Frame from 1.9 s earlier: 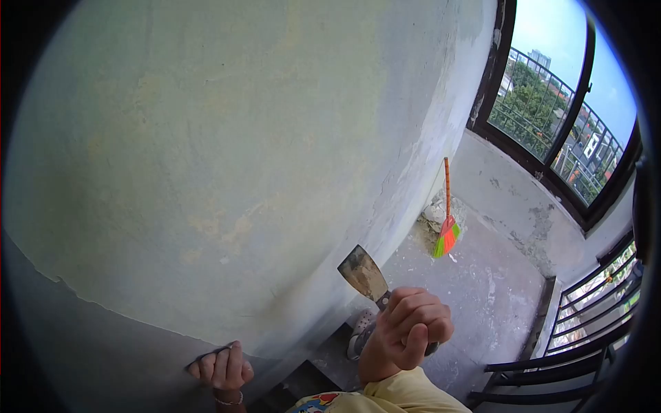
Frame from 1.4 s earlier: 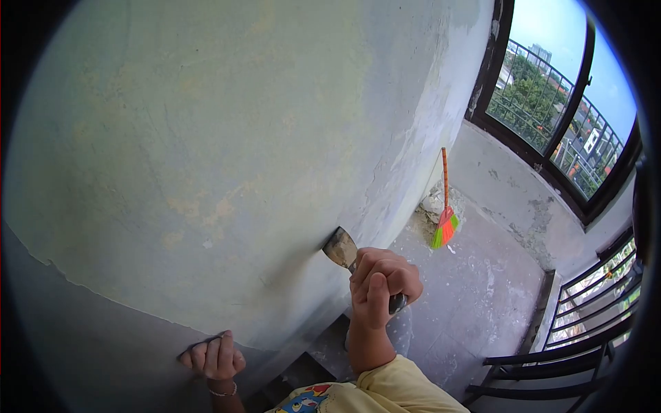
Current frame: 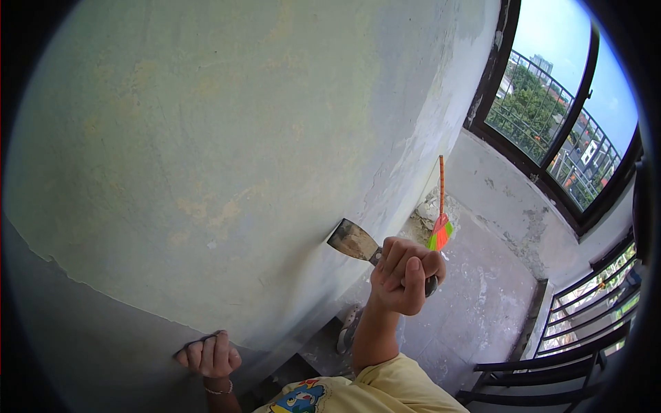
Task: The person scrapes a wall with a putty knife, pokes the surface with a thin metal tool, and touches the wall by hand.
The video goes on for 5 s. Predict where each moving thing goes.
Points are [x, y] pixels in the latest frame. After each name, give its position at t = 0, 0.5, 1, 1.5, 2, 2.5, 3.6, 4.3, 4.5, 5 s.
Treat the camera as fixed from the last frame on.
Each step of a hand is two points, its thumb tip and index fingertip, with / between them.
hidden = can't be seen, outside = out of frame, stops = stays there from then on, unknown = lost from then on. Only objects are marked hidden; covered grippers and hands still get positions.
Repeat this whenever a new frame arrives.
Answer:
metal putty knife with dark handle: [375, 255] [395, 275] [356, 245] [370, 238] [354, 230] [388, 249] [409, 259] [393, 241] [383, 233] [389, 240]
right hand: [417, 256]/[416, 278] [450, 286]/[441, 311] [386, 227]/[391, 261] [418, 210]/[424, 242] [387, 195]/[397, 228] [445, 230]/[444, 268] [472, 275]/[457, 302] [440, 235]/[439, 265] [429, 221]/[427, 251] [439, 230]/[434, 261]

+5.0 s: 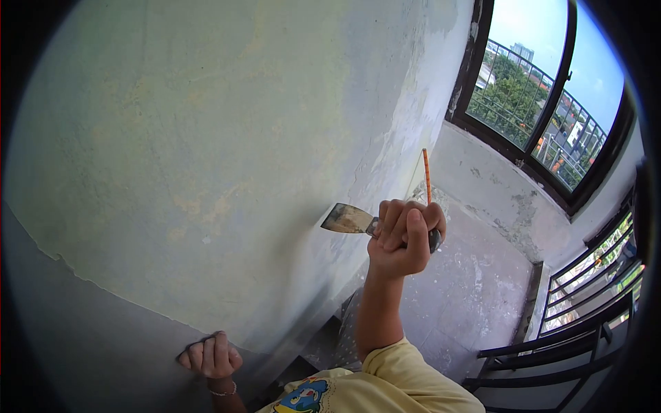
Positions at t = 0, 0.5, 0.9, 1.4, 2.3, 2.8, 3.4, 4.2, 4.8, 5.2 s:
metal putty knife with dark handle: [371, 225] [379, 243] [347, 226] [348, 222] [388, 242] [400, 231] [365, 211] [368, 205] [389, 227] [366, 232]
right hand: [417, 212]/[415, 241] [430, 246]/[429, 276] [386, 220]/[389, 246] [375, 200]/[389, 232] [436, 234]/[433, 259] [453, 223]/[448, 250] [400, 184]/[403, 208] [403, 174]/[410, 197] [436, 225]/[433, 252] [403, 234]/[406, 256]

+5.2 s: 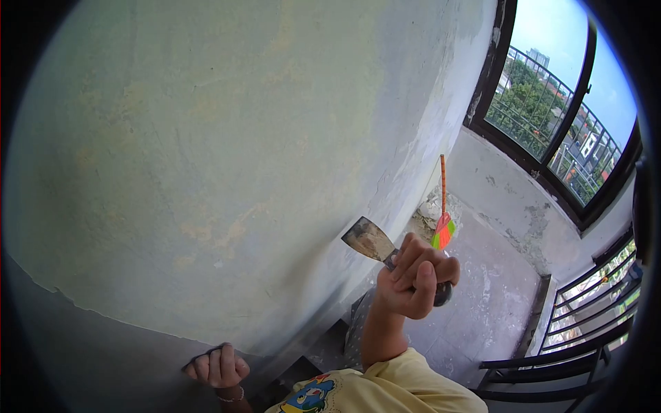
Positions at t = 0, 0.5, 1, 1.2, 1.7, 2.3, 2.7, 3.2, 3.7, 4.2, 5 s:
metal putty knife with dark handle: [389, 256] [396, 273] [365, 275] [371, 283] [370, 300] [374, 294] [380, 309] [341, 283] [372, 310] [379, 314] [355, 304]
left hand: [231, 356]/[223, 343] [232, 355]/[225, 344] [216, 388]/[221, 377] [220, 376]/[225, 367] [198, 309]/[232, 292] [203, 308]/[232, 291] [203, 316]/[227, 297] [205, 321]/[228, 299] [207, 331]/[224, 305] [206, 332]/[225, 316] [208, 344]/[222, 328]
right hand: [429, 262]/[428, 283] [426, 255]/[429, 272] [374, 275]/[387, 287] [386, 285]/[397, 297] [385, 329]/[399, 336] [372, 306]/[396, 324] [382, 332]/[398, 350] [337, 291]/[360, 306] [384, 335]/[399, 341] [397, 334]/[408, 344] [370, 316]/[382, 329]

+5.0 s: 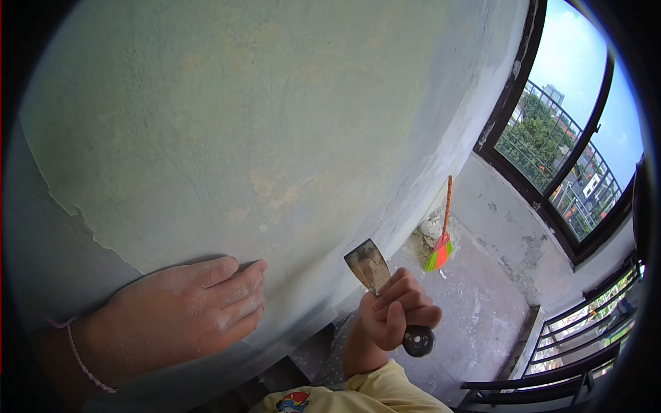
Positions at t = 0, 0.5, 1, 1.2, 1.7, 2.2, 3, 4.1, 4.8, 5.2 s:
metal putty knife with dark handle: [380, 289] [366, 260] [374, 277] [363, 262] [390, 270] [371, 264] [388, 263] [377, 272] [398, 281] [390, 278]
left hand: [230, 315]/[247, 300] [236, 317]/[254, 299] [236, 311]/[251, 296] [238, 315]/[253, 301] [240, 310]/[253, 297] [243, 312]/[257, 300] [243, 311]/[253, 304] [237, 312]/[250, 303] [244, 311]/[253, 304] [240, 317]/[251, 308]
right hand: [394, 300]/[401, 315] [396, 263]/[382, 270] [414, 320]/[387, 302] [368, 242]/[369, 264] [435, 263]/[415, 280] [389, 245]/[384, 267] [416, 241]/[410, 264] [404, 258]/[396, 281] [436, 277]/[423, 299] [425, 271]/[414, 292]

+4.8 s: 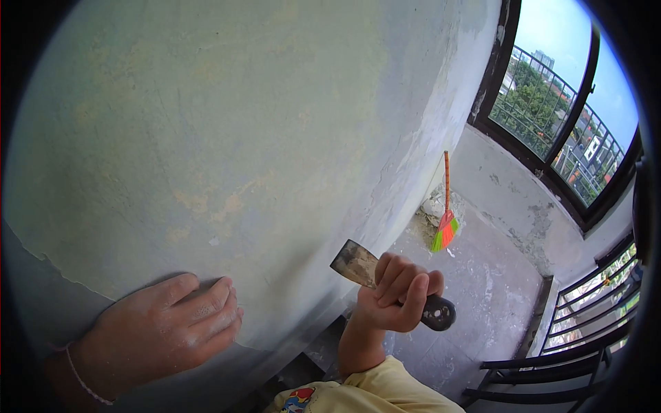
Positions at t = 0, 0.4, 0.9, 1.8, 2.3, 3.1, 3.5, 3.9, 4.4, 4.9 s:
metal putty knife with dark handle: [380, 279] [374, 275] [370, 268] [358, 272] [360, 260] [394, 266] [399, 244] [407, 241] [359, 241] [414, 242]
left hand: [214, 325]/[223, 316] [212, 331]/[222, 321] [210, 330]/[222, 320] [212, 329]/[222, 323] [209, 327]/[217, 321] [213, 330]/[231, 321] [219, 328]/[237, 319] stops
right hand: [423, 272]/[411, 297] [412, 264]/[403, 288] [401, 250]/[396, 273] [386, 268]/[377, 286] [413, 269]/[399, 289] [458, 259]/[438, 244] [460, 234]/[440, 246] [458, 224]/[444, 240] [430, 216]/[415, 233] [464, 232]/[448, 244]

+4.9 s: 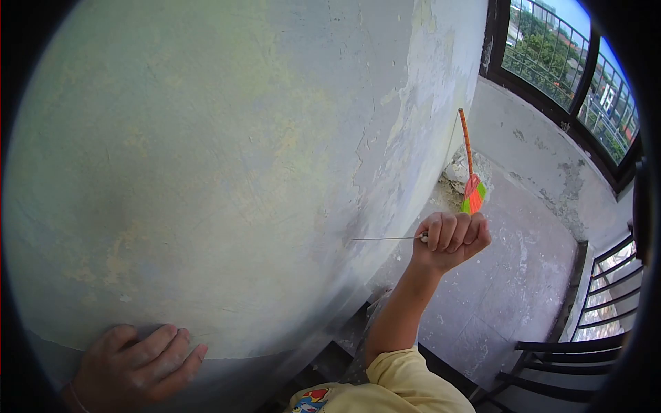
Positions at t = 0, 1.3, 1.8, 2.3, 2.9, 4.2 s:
metal putty knife with dark handle: [419, 237] [431, 241] [366, 251] [388, 243] stops
right hand: [487, 220]/[465, 238] [490, 230]/[467, 249] [426, 216]/[412, 241] [451, 221]/[433, 243] [454, 225]/[434, 248] [453, 229]/[433, 249]

